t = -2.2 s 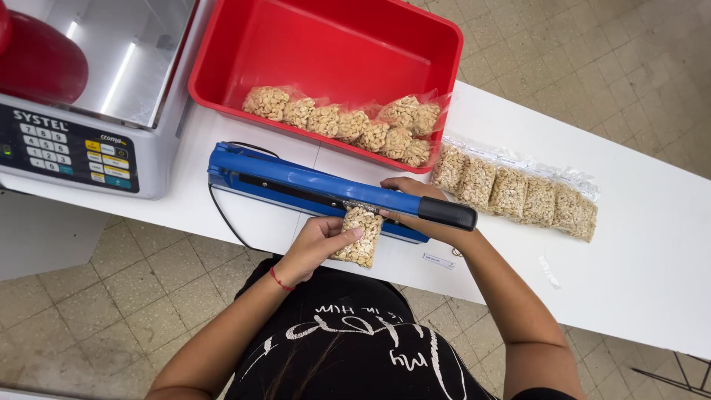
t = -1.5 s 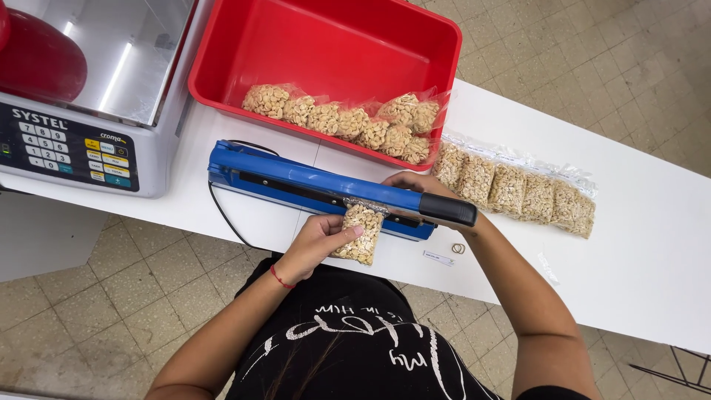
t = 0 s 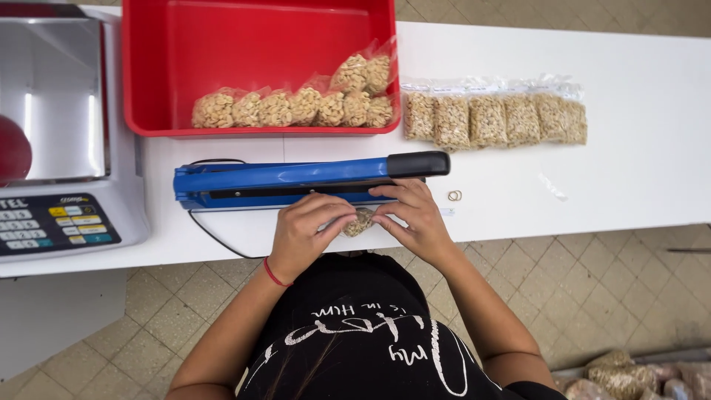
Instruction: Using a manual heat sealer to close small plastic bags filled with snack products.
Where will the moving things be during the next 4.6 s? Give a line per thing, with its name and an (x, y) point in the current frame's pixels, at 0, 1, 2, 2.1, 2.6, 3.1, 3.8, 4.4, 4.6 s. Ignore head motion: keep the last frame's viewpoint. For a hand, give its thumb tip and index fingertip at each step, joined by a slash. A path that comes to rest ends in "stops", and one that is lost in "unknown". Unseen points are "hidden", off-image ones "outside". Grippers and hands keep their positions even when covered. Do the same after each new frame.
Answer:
small clear bag of peanuts: (358, 221) (371, 210) (367, 209) (368, 211) (359, 216) (356, 216) (352, 221) (356, 219) (359, 217)
small white paper label: hidden (441, 208) (452, 204) (444, 204) (376, 206) hidden hidden (355, 189) (358, 187)
left hand: (355, 216)/(358, 212) (365, 203)/(370, 193) (358, 200)/(360, 201) (356, 203)/(355, 206) (354, 207)/(354, 210) (352, 206)/(349, 210) (362, 246)/(357, 200) (363, 228)/(355, 222) (356, 227)/(350, 221)
right hand: (371, 217)/(375, 216) (452, 216)/(454, 211) (461, 212)/(463, 210) (447, 219)/(450, 214) (400, 207)/(388, 206) (372, 210)/(366, 203) (369, 221)/(365, 220) (369, 169)/(367, 155) (473, 122)/(427, 124)

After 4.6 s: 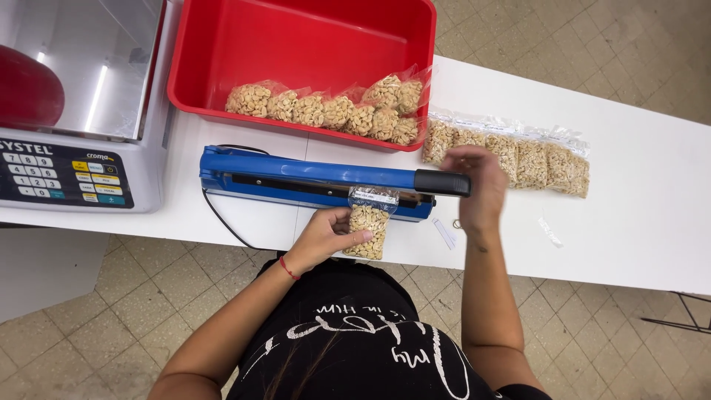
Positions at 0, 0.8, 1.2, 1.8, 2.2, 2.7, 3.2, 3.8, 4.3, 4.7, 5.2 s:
right hand: (498, 155)/(453, 150) (422, 173)/(414, 185) (421, 175)/(411, 185) (422, 175)/(412, 185) (463, 153)/(430, 161) (383, 189)/(386, 174) (353, 186)/(347, 167) (385, 194)/(379, 169) (365, 191)/(357, 165) (388, 191)/(380, 170) (388, 192)/(392, 185)

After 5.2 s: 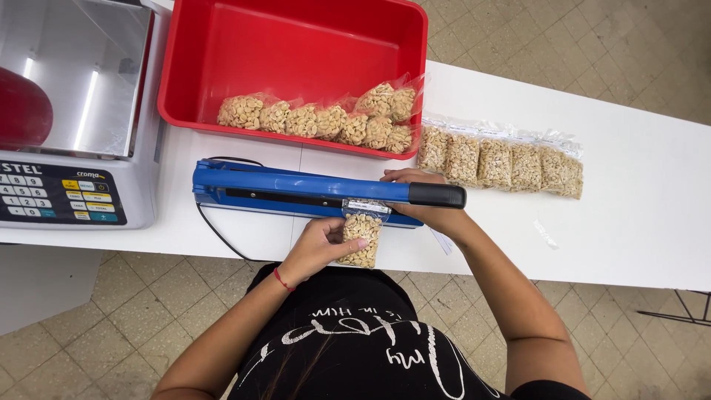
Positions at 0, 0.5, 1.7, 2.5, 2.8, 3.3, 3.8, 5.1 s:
small clear bag of peanuts: (361, 234) (368, 241) (598, 175) (579, 170) stops
small clear bag of peanuts: (240, 111) (240, 111) (240, 111) (240, 111) (246, 107) (255, 101) (317, 178) (338, 227)
left hand: (366, 245)/(359, 238) (373, 253)/(366, 242) (534, 252)/(532, 239) (423, 142)/(424, 129) (292, 120)/(291, 98) (252, 107)/(245, 96) (275, 239)/(286, 223) (318, 238)/(320, 233)
right hand: (384, 202)/(388, 194) (391, 202)/(391, 198) (619, 186)/(622, 178) (605, 188)/(584, 179) (569, 213)/(541, 205) (523, 247)/(498, 232) (321, 296)/(365, 224) (350, 242)/(356, 227)

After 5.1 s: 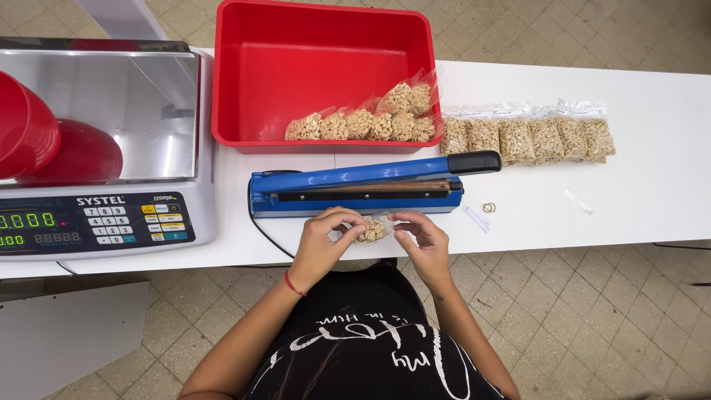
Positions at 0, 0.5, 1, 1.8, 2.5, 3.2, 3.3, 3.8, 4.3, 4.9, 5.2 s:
small clear bag of peanuts: (372, 229) (371, 229) (375, 230) (379, 224) (378, 231) (370, 238) (369, 243) (389, 226) (400, 223) stops
left hand: (364, 228)/(365, 223) (360, 228)/(361, 223) (360, 226)/(360, 224) (359, 219)/(357, 219) (374, 227)/(372, 219) (359, 239)/(360, 216) (382, 260)/(375, 212) (409, 206)/(405, 215) (423, 203)/(416, 214) stops
right hand: (393, 230)/(396, 215) (386, 229)/(385, 228) (391, 227)/(392, 222) (400, 219)/(398, 223) (385, 227)/(387, 213) (383, 233)/(384, 233) (384, 233)/(385, 235) (412, 177)/(419, 180) (427, 173)/(429, 169) (430, 235)/(389, 188) (437, 227)/(409, 177)

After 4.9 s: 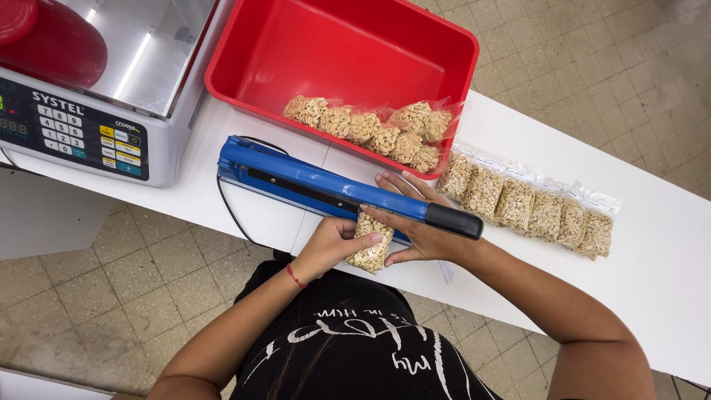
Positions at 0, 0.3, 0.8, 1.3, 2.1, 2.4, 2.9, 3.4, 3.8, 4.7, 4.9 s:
right hand: (385, 270)/(364, 207) (394, 266)/(388, 203) (444, 216)/(441, 216) (430, 212)/(426, 217) (431, 213)/(429, 219) (527, 206)/(463, 206) (386, 215)/(390, 192) (386, 211)/(387, 188) (389, 216)/(390, 193) (426, 212)/(421, 216) (425, 212)/(421, 216)

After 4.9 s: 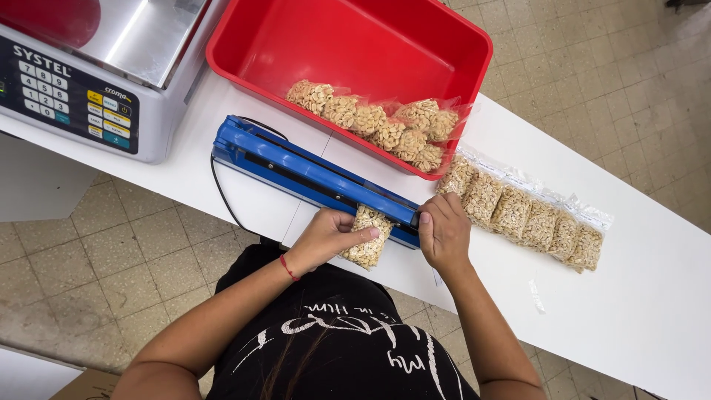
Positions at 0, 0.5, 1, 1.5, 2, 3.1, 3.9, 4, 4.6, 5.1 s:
small clear bag of peanuts: (368, 237) (367, 237) (366, 239) (367, 239) (368, 239) (365, 282) (341, 246) (345, 242) (368, 240) (376, 244)
small white paper label: (435, 276) (435, 276) (435, 276) (435, 276) (435, 276) (435, 276) (435, 276) (435, 276) (441, 276) (413, 288)
left hand: (383, 233)/(372, 241) (380, 234)/(369, 242) (385, 236)/(369, 247) (383, 236)/(369, 246) (383, 237)/(368, 246) (365, 309)/(357, 291) (335, 262)/(351, 231) (337, 256)/(354, 229) (359, 235)/(365, 231) (370, 228)/(378, 226)
right hand: (425, 214)/(419, 217) (443, 217)/(427, 218) (391, 209)/(400, 195) (366, 203)/(365, 180) (394, 217)/(395, 206) (413, 264)/(406, 273) (363, 248)/(361, 249) (370, 243)/(367, 243) (440, 289)/(448, 283) (418, 303)/(422, 298)

